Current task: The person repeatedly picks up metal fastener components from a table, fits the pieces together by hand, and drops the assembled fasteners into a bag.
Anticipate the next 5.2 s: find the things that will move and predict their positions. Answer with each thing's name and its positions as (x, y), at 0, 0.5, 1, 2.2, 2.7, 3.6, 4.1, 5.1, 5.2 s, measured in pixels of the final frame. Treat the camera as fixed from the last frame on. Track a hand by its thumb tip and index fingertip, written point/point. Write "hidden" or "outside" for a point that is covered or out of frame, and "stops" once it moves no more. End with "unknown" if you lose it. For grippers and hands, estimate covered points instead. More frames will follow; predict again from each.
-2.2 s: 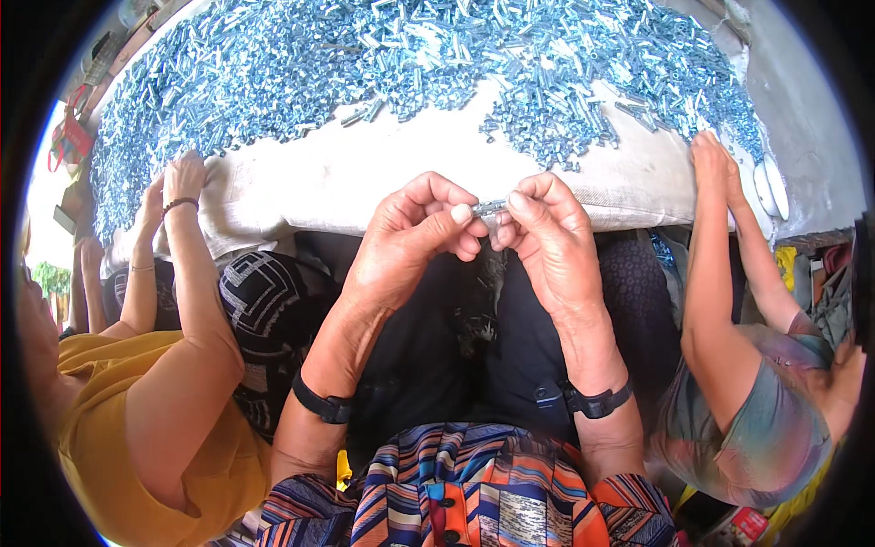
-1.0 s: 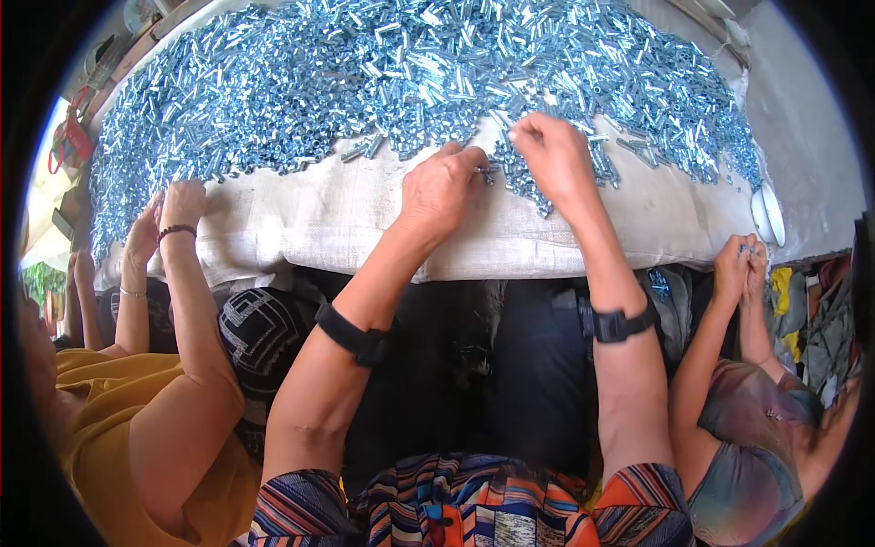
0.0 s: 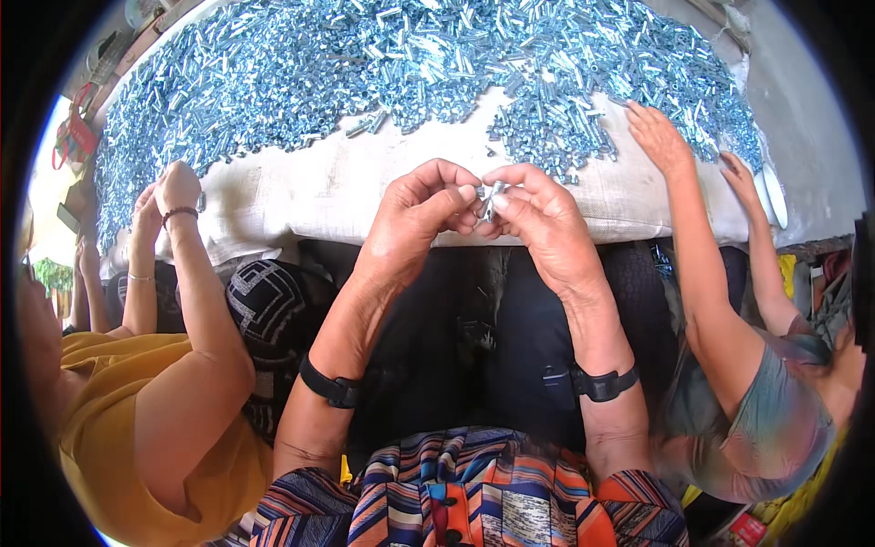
metal anchor sleeve: (491, 200) (502, 209) (490, 268) hidden hidden hidden hidden hidden hidden
small metal cone nut: (481, 191) (488, 210) hidden hidden hidden hidden hidden hidden hidden
metal anchor sleeve: hidden hidden hidden hidden (469, 205) (477, 236) (467, 271) hidden hidden
small metal cone nut: hidden hidden hidden (440, 169) (456, 194) (467, 233) (454, 272) hidden hidden
left hand: (468, 190)/(473, 188) (477, 205)/(482, 203) (481, 252)/(479, 247) (437, 174)/(444, 164) (436, 189)/(446, 185) (450, 224)/(457, 228) (457, 238)/(456, 225) (501, 126)/(482, 117) (494, 128)/(475, 117)
right hand: (495, 200)/(482, 186) (528, 203)/(525, 209) (516, 244)/(511, 255) (498, 107)/(490, 104) (488, 206)/(473, 196) (495, 241)/(488, 230) (483, 269)/(476, 258) (515, 97)/(534, 72) (503, 106)/(522, 74)

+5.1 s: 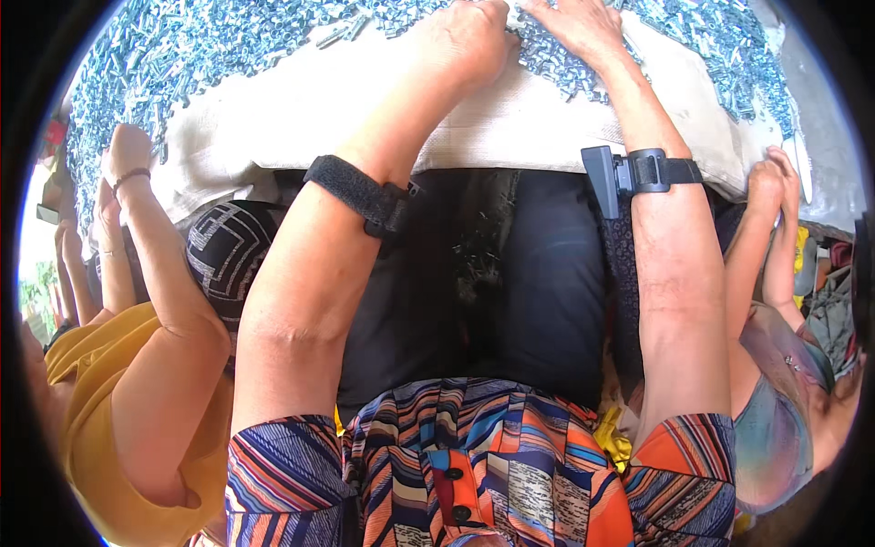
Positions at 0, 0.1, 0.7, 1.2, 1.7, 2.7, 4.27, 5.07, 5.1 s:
metal anchor sleeve: hidden hidden hidden hidden hidden (477, 173) (495, 230) hidden hidden
small metal cone nut: hidden hidden hidden hidden (417, 102) (464, 165) (485, 230) hidden hidden
bunch of loose metal sleeves and nuts: (554, 55) (555, 55) (573, 45) (575, 37) (531, 36) (545, 40) stops
left hand: (513, 32)/(489, 22) (504, 35)/(480, 23) (421, 85)/(419, 85) (430, 90)/(426, 87) (411, 104)/(430, 99) (448, 155)/(455, 161) (476, 215)/(477, 204) (454, 110)/(457, 103) (452, 110)/(460, 105)
right hand: (530, 4)/outside (515, 13)/outside (454, 92)/(460, 37) (478, 51)/(508, 6) (505, 78)/(514, 47) (495, 189)/(490, 179) (513, 223)/(510, 223) (516, 74)/(513, 63) (519, 84)/(516, 76)

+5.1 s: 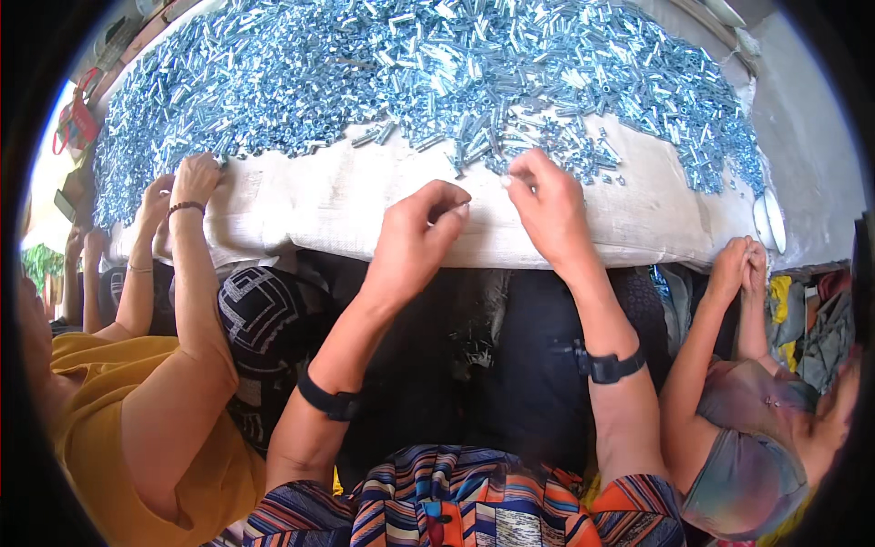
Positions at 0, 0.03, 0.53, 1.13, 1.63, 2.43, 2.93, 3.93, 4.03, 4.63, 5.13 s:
metal anchor sleeve: (507, 181) (510, 188) (502, 256) (498, 273) (497, 302) hidden hidden hidden hidden hidden hidden
small metal cone nut: (466, 207) (466, 207) (487, 251) (484, 269) (486, 306) hidden hidden hidden hidden hidden hidden
metal anchor sleeve: hidden hidden hidden hidden hidden (486, 135) (505, 225) (498, 276) (497, 281) (494, 307) hidden
small metal cone nut: hidden hidden hidden hidden hidden (477, 188) (467, 215) (486, 276) (486, 280) (483, 308) hidden
left hand: (464, 213)/(466, 206) (463, 213)/(469, 208) (475, 244)/(482, 243) (471, 258)/(477, 258) (476, 249)/(467, 250) (468, 194)/(468, 183) (473, 221)/(476, 212) (485, 282)/(486, 282) (484, 286)/(482, 285) (483, 292)/(479, 286) (485, 165)/(484, 158)
right hand: (514, 181)/(512, 172) (516, 190)/(514, 183) (526, 260)/(519, 253) (518, 284)/(517, 274) (514, 298)/(511, 294) (493, 138)/(497, 133) (517, 226)/(502, 225) (518, 273)/(511, 279) (515, 277)/(506, 283) (508, 297)/(502, 308) (530, 167)/(532, 161)

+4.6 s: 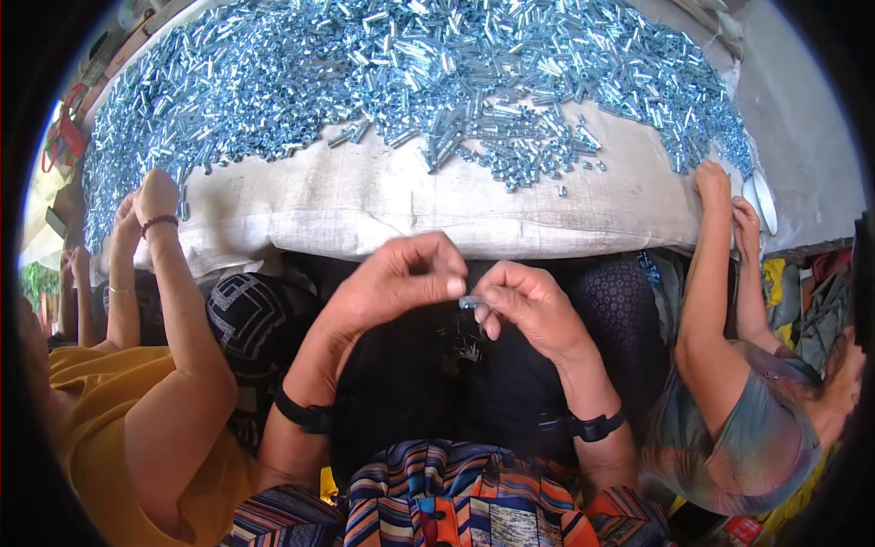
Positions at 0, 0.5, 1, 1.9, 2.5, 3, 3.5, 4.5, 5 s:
metal anchor sleeve: hidden hidden (502, 171) (491, 234) (471, 235) (472, 190) (449, 193) (240, 9) (318, 74)
left hand: (461, 286)/(457, 281) (461, 159)/(460, 152) (450, 168)/(444, 166) (444, 238)/(444, 239) (464, 247)/(472, 235) (419, 206)/(422, 216) (409, 203)/(413, 200) (426, 206)/(426, 207) (424, 196)/(419, 199)
right hand: (487, 290)/(482, 302) (505, 158)/(507, 152) (504, 174)/(502, 166) (513, 227)/(507, 221) (495, 243)/(491, 237) (488, 203)/(484, 195) (466, 199)/(462, 196) outside (406, 192)/(398, 189)

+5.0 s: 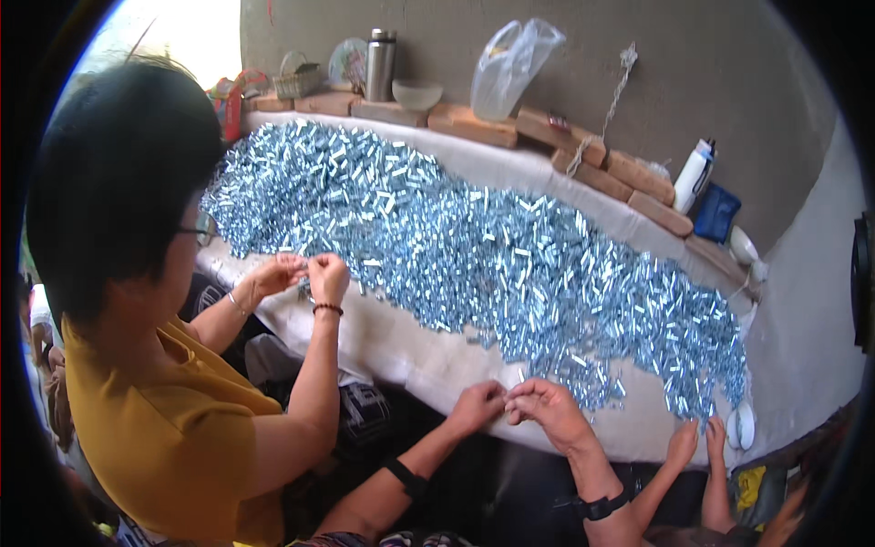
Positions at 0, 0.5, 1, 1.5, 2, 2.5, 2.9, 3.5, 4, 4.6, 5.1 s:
metal anchor sleeve: (503, 313) (517, 374) (526, 421) hidden hidden hidden hidden hidden hidden hidden hidden
metal anchor sleeve: hidden hidden hidden hidden (575, 358) (557, 391) (537, 438) (520, 461) (514, 484) hidden hidden
small metal cone nut: hidden hidden hidden hidden (510, 415) (500, 403) (526, 434) (512, 458) (506, 485) hidden hidden
left hand: (507, 398)/(500, 397) (526, 396)/(516, 408) (523, 413)/(519, 420) (507, 413)/(506, 415) (508, 417)/(506, 418) (497, 403)/(497, 405) (521, 431)/(522, 429) (508, 458)/(509, 456) (506, 482)/(509, 475) (499, 395)/(503, 388) (538, 388)/(538, 384)
right hand: (519, 401)/(512, 397) (521, 409)/(522, 398) (527, 425)/(531, 420) (568, 434)/(570, 431) (581, 366)/(583, 359) (564, 399)/(565, 395) (548, 447)/(543, 442) (535, 461)/(527, 462) (526, 479)/(516, 483) (553, 392)/(557, 386) (579, 365)/(582, 361)

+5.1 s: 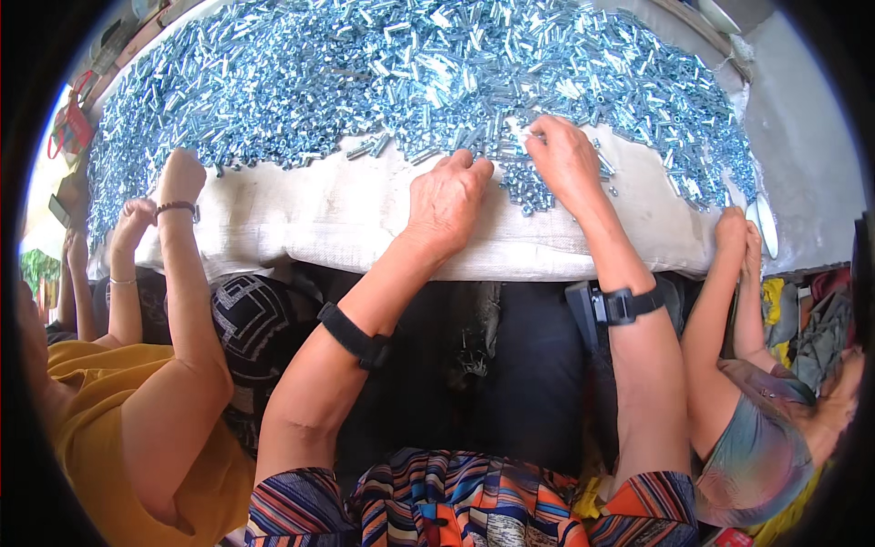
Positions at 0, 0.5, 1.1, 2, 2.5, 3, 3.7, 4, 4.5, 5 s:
metal anchor sleeve: (526, 134) (551, 144) (576, 318) (528, 295) (515, 293) (505, 301) (488, 315) hidden hidden hidden
small metal cone nut: hidden hidden (497, 297) (494, 282) (502, 294) (494, 303) (477, 319) hidden hidden hidden
left hand: (481, 185)/(479, 180) (473, 185)/(469, 175) (484, 293)/(490, 292) (482, 282)/(485, 276) (489, 294)/(492, 287) (491, 306)/(486, 300) (472, 271)/(470, 268) (418, 199)/(415, 190) (397, 161)/(394, 150) (404, 156)/(398, 150)
right hand: (534, 139)/(538, 134) (552, 152)/(550, 155) (600, 304)/(594, 300) (531, 297)/(526, 282) (543, 279)/(539, 278) (532, 293)/(528, 295) (517, 302)/(512, 306) (499, 270)/(502, 265) (472, 163)/(465, 161) (484, 207)/(484, 201)

